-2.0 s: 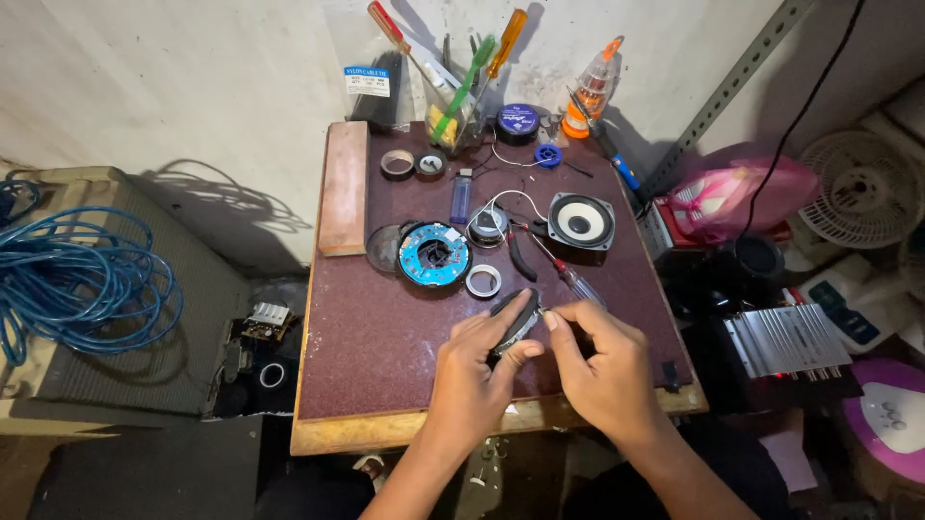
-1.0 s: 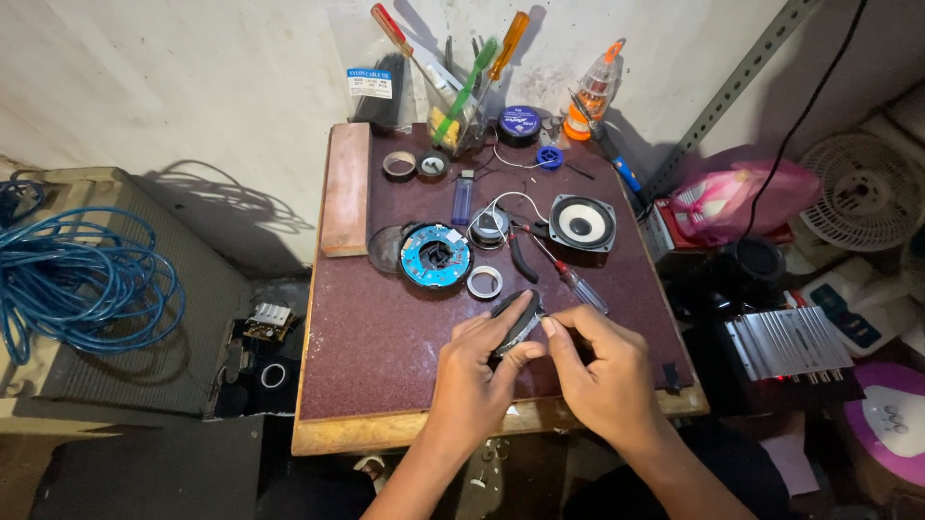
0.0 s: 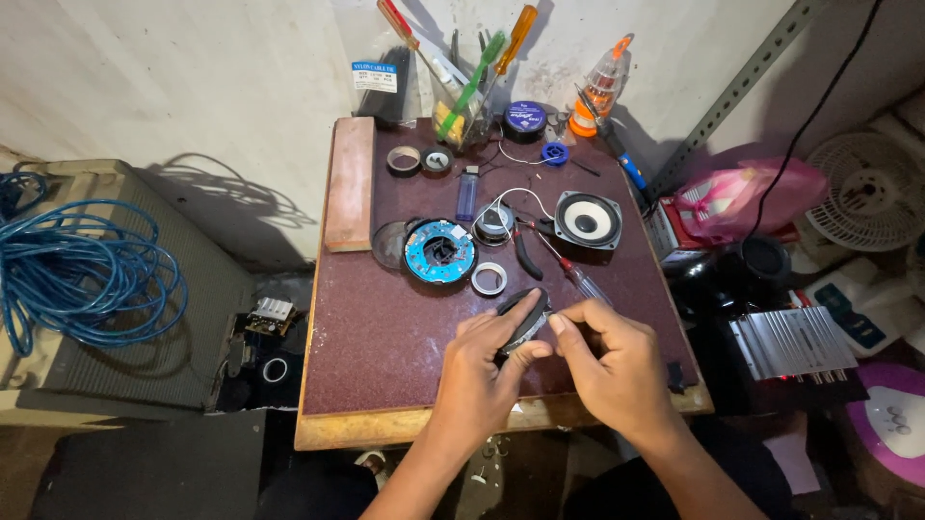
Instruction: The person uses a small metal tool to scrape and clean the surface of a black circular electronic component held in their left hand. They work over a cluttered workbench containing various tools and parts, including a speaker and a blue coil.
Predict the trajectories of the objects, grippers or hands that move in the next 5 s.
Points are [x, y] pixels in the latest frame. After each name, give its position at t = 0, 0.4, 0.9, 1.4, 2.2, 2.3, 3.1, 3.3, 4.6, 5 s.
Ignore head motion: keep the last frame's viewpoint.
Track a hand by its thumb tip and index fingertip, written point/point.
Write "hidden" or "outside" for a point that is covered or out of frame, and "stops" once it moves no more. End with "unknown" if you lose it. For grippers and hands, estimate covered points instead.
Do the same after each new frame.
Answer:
small metal scraping tool: [552, 312] [550, 312] [551, 313] [554, 310] [552, 307] [550, 312] [551, 305] [549, 311] [571, 299] [585, 334]
left hand: [549, 350]/[537, 292] [548, 347]/[537, 292] [549, 350]/[537, 293] [546, 347]/[534, 291] [547, 347]/[535, 292] [548, 347]/[534, 291] [547, 348]/[534, 291] [548, 345]/[536, 291] [533, 333]/[525, 283] [533, 335]/[523, 284]
right hand: [558, 323]/[556, 333] [555, 323]/[554, 335] [555, 323]/[555, 336] [561, 319]/[561, 330] [558, 318]/[559, 330] [556, 323]/[557, 330] [556, 320]/[558, 328] [557, 320]/[555, 326] [584, 307]/[562, 314] [550, 325]/[553, 300]

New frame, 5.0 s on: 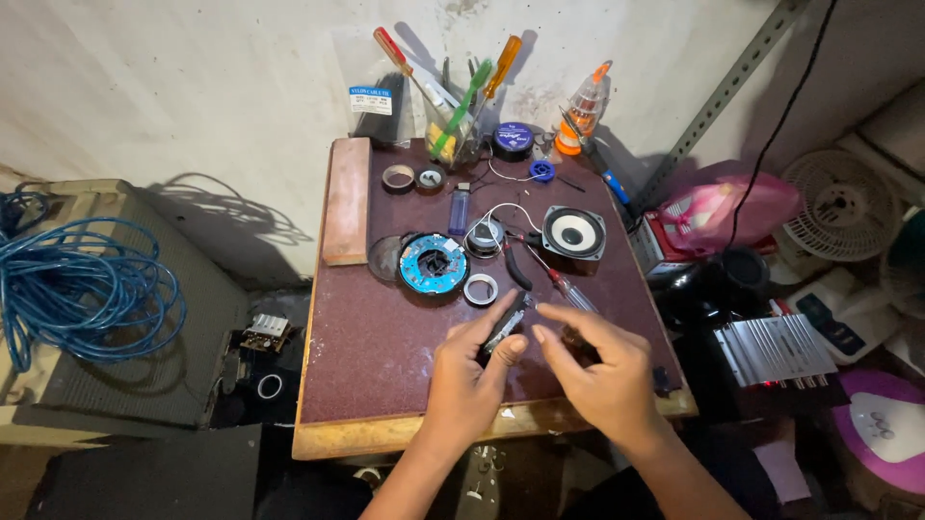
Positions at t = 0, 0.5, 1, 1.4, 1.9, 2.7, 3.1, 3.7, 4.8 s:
small metal scraping tool: [572, 339] [561, 349] [566, 350] [567, 371] [559, 374] [549, 360] [545, 339] [543, 321] [538, 322]
left hand: [523, 340]/[514, 293] [532, 350]/[524, 296] [539, 360]/[531, 301] [519, 336]/[519, 292] [491, 332]/[498, 289] [502, 342]/[511, 295] [520, 343]/[507, 293] [522, 344]/[522, 292] [526, 347]/[524, 296]
right hand: [540, 331]/[542, 308] [534, 330]/[533, 319] [542, 340]/[547, 338] [543, 371]/[546, 371] [540, 378]/[539, 373] [534, 369]/[528, 356] [548, 341]/[536, 343] [552, 330]/[551, 321] [546, 334]/[546, 331]

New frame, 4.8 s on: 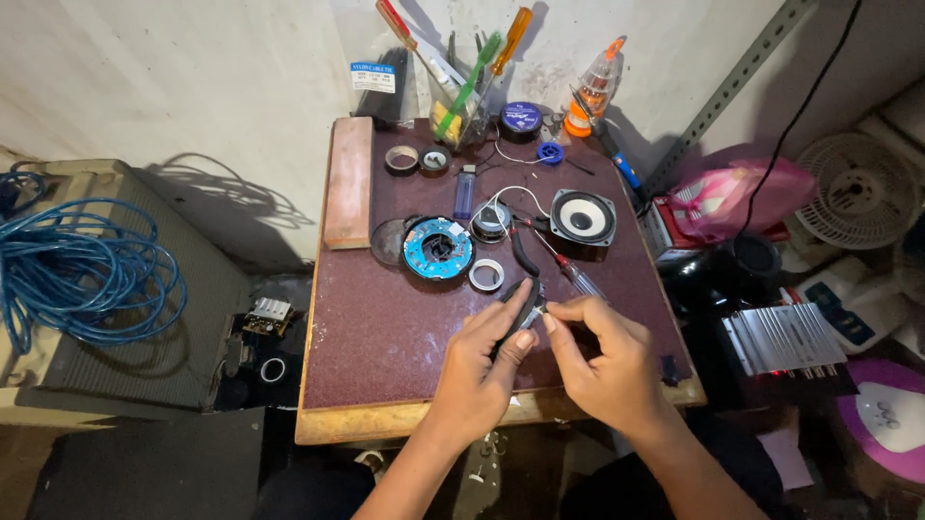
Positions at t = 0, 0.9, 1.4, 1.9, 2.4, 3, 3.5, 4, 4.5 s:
small metal scraping tool: [545, 308] [545, 301] [543, 302] [546, 301] [545, 301] [546, 305] [548, 300] [546, 307] [557, 293]
left hand: [533, 334]/[531, 281] [532, 332]/[529, 279] [531, 333]/[530, 280] [531, 332]/[531, 279] [530, 332]/[528, 280] [527, 331]/[529, 280] [532, 333]/[531, 281] [532, 333]/[533, 282] [486, 318]/[519, 278]
right hand: [553, 321]/[553, 317] [554, 313]/[558, 311] [552, 312]/[556, 310] [555, 312]/[559, 310] [554, 311]/[558, 308] [552, 316]/[557, 310] [556, 312]/[561, 306] [550, 319]/[554, 315] [565, 306]/[566, 297]

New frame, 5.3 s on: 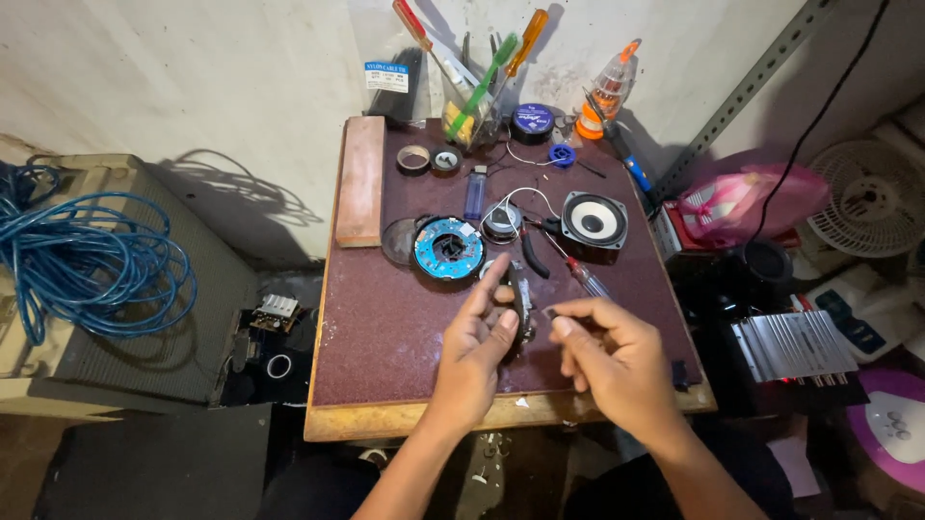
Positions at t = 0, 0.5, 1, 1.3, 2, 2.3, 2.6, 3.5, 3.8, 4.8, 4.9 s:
small metal scraping tool: [551, 312] [535, 327] [536, 324] [550, 332] [536, 328] [537, 330] [538, 328] [534, 330] [538, 325] [539, 328] [536, 333]
right hand: [560, 326]/[547, 318] [536, 340]/[541, 339] [536, 336]/[540, 334] [550, 339]/[551, 331] [542, 334]/[542, 331] [543, 337]/[544, 332] [545, 335]/[545, 329] [540, 339]/[542, 331] [542, 333]/[546, 325] [543, 337]/[547, 332] [543, 341]/[547, 336]

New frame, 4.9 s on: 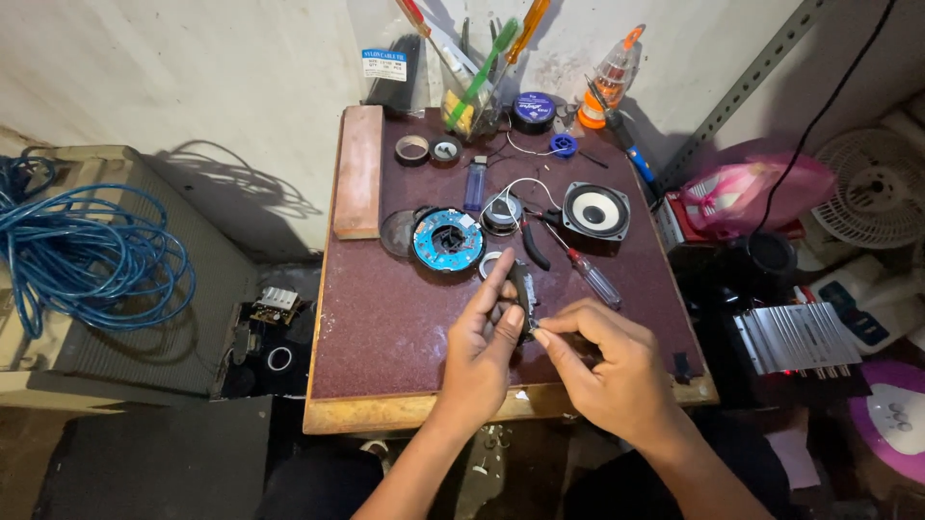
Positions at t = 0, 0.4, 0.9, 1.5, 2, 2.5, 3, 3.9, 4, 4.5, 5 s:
black circular electronic component: [523, 300] [528, 302] [521, 300] [532, 299] [531, 299] [532, 299] [534, 299] [538, 309] stops
small metal scraping tool: [535, 326] [539, 309] [537, 323] [545, 319] [544, 316] [543, 316] [546, 315] [560, 296] stops
left hand: [519, 309]/[506, 252] [525, 313]/[511, 254] [516, 308]/[504, 252] [540, 323]/[523, 262] [538, 326]/[522, 264] [539, 324]/[525, 265] [541, 327]/[527, 268] [535, 337]/[543, 274] stops
right hand: [542, 334]/[546, 329] [546, 317]/[549, 312] [542, 330]/[547, 327] [551, 328]/[555, 323] [548, 325]/[552, 320] [550, 325]/[556, 321] [552, 322]/[557, 320] [575, 300]/[570, 309] [574, 299]/[570, 304] stops

